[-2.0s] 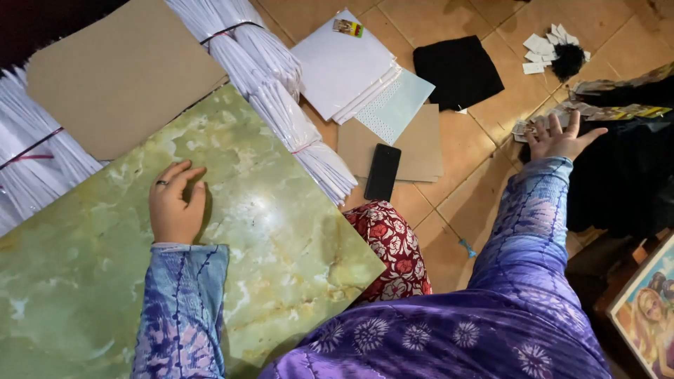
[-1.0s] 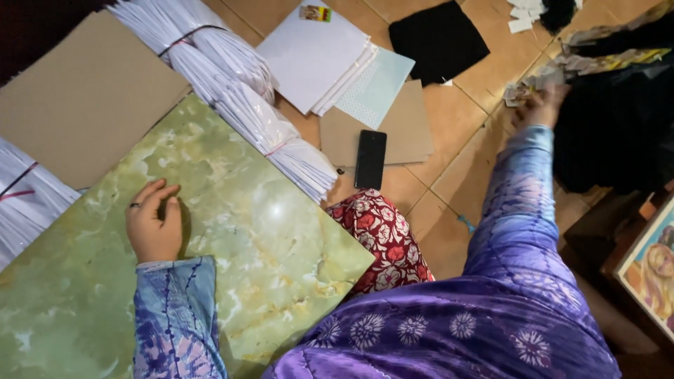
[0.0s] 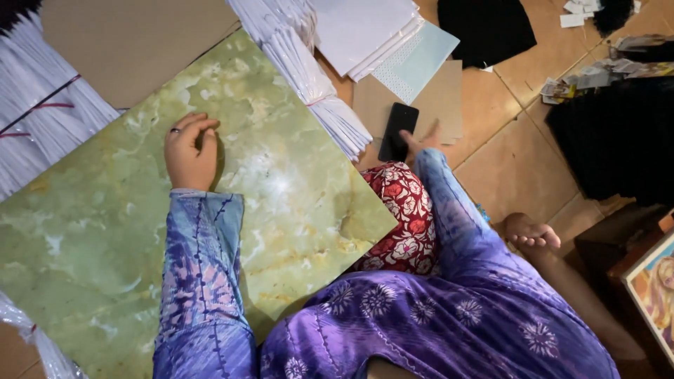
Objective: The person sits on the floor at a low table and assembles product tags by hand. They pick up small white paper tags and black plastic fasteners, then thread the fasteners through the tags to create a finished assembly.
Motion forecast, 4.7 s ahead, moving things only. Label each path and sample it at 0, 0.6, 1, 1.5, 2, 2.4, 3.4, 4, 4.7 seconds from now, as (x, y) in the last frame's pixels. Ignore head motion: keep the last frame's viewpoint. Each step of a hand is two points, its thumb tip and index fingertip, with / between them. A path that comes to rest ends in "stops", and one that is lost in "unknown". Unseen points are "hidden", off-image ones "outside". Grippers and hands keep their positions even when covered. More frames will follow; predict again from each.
black smartphone: (398, 133) (406, 127) (372, 106) (369, 112) (370, 113) (372, 113) stops
right hand: (399, 132)/(439, 119) (390, 145)/(427, 116) (370, 129)/(386, 88) (378, 114)/(397, 92) (377, 126)/(387, 109) (383, 125)/(391, 113) (538, 102)/(518, 102) (557, 117)/(547, 123) (571, 118)/(558, 120)

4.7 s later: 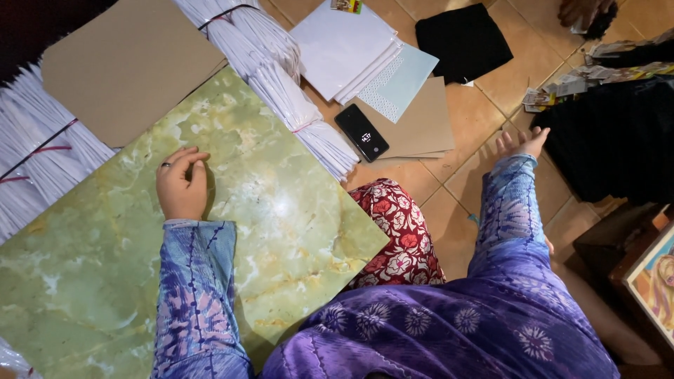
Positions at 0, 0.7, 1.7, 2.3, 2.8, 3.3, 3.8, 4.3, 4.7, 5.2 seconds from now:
bundle of black fasteners: (600, 23) (600, 23) hidden hidden outside (311, 161) (178, 269) (164, 287) stops
pile of white paper tags: hidden hidden hidden hidden hidden (328, 176) (224, 254) (212, 267) stops
left hand: (198, 163)/(205, 156) (198, 163)/(208, 156) (187, 169)/(199, 157) (449, 59)/outside (507, 36)/outside (308, 207)/(285, 191) (189, 291)/(175, 286) (164, 317)/(113, 310) (337, 335)/(342, 301) (316, 311)/(329, 278)
right hand: (551, 127)/(540, 129) (588, 108)/(570, 106) (644, 124)/(610, 106) (588, 34)/outside (527, 65)/(496, 13) (346, 151)/(319, 138) (225, 259)/(223, 232) (376, 167)/(371, 152) (363, 169)/(363, 168) (411, 166)/(411, 168)

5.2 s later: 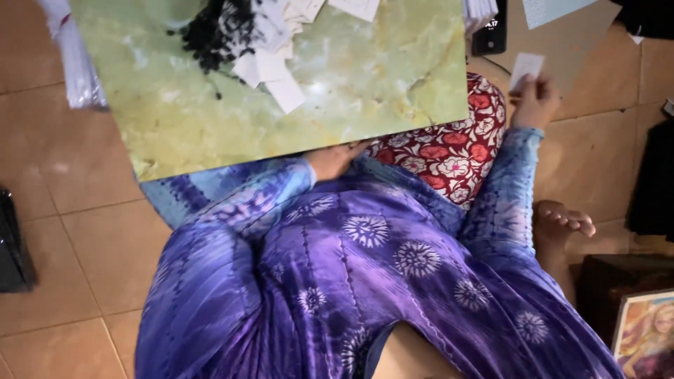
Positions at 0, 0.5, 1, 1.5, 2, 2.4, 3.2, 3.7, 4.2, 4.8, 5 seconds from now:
bundle of black fasteners: (221, 29) (221, 29) (253, 8) (220, 7) outside outside outside stops
pile of white paper tags: (276, 42) (276, 42) (292, 36) (261, 17) (261, 17) (261, 17) (272, 4) outside outside outside outside
white paper tag: (526, 72) (449, 47) outside hidden hidden hidden hidden hidden hidden hidden hidden
left hand: (343, 160)/(371, 139) (361, 185)/(363, 190) (271, 26)/outside outside outside outside (301, 108)/(275, 30) (316, 8)/outside outside outside (286, 9)/outside
right hand: (530, 74)/(528, 77) (459, 50)/(463, 51) outside outside outside outside (312, 85)/outside outside outside outside outside

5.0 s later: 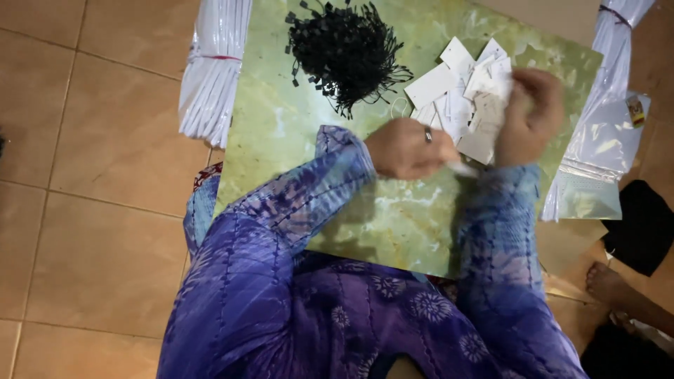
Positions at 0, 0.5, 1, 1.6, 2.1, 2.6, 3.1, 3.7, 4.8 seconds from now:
white paper tag: (459, 167) (451, 159) (444, 151) (378, 54) (452, 106) outside outside outside outside
black plastic fastener: hidden hidden (406, 66) (449, 53) (466, 64) (632, 61) (664, 33) (578, 48) (583, 44)
left hand: (446, 162)/(460, 158) (444, 182)/(447, 175) (427, 148)/(434, 147) (369, 57)/(375, 46) (440, 111)/(443, 112) outside outside/(522, 31) (590, 10)/(591, 0) (595, 38)/(614, 15)
right hand: (518, 89)/(515, 74) (385, 69)/(379, 62) (411, 69)/(410, 62) (476, 38)/(471, 45) (482, 52)/(476, 56) outside outside (580, 61)/(574, 59) (583, 46)/(581, 48)

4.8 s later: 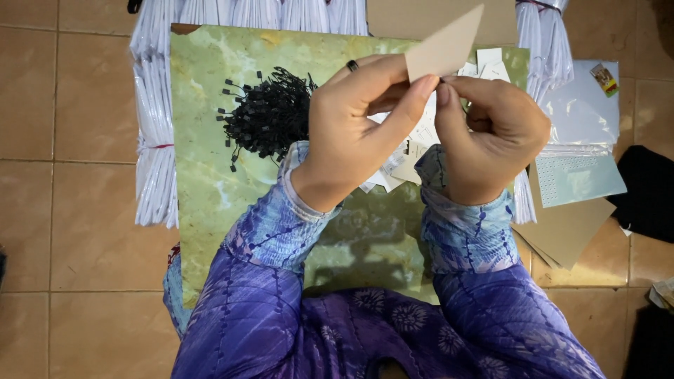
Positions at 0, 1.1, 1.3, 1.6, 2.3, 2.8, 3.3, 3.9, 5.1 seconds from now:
white paper tag: (444, 46) (415, 126) (403, 83) (413, 98) (399, 111) (404, 111) (401, 123) hidden hidden
black plastic fastener: (442, 80) (428, 78) (411, 70) (397, 69) (459, 108) (460, 83) (431, 100) (462, 81) (442, 93)
left hand: (428, 87)/(437, 63) (418, 78)/(418, 73) (381, 55)/(387, 51) (326, 31)/(324, 11) (405, 70)/(390, 52) (413, 76)/(410, 61) (421, 80)/(418, 51) (421, 82)/(429, 70) (431, 98)/(438, 60)
right hand: (444, 82)/(442, 84) (423, 77)/(426, 83) (432, 87)/(415, 70) (442, 91)/(432, 67) (460, 115)/(464, 87) (512, 63)/(478, 46) (477, 69)/(493, 73) (484, 76)/(482, 74) (457, 88)/(459, 80)

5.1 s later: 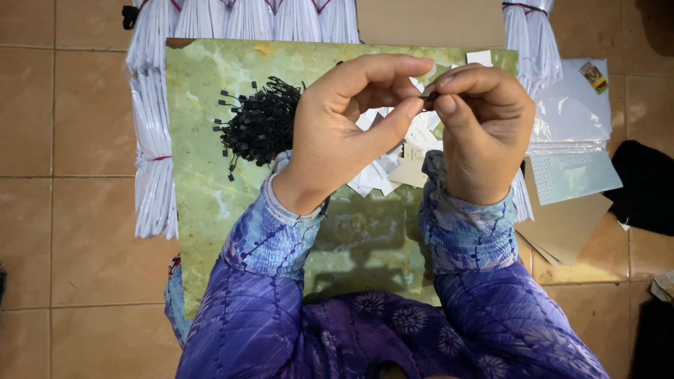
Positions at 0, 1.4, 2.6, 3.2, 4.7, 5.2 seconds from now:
white paper tag: hidden (394, 126) (423, 122) (437, 124) (300, 260) (300, 260)
black plastic fastener: (429, 100) (447, 99) (455, 96) (442, 108) (296, 221) (296, 221)
left hand: (418, 105)/(422, 69) (440, 130)/(424, 18) (442, 117)/(437, 133) (443, 130)/(437, 143) (273, 208)/(272, 188) (273, 85)/(265, 92)
right hand: (443, 94)/(445, 87) (436, 102)/(439, 101) (493, 68)/(504, 67) (453, 81)/(465, 76) (441, 208)/(437, 205) (351, 123)/(345, 119)

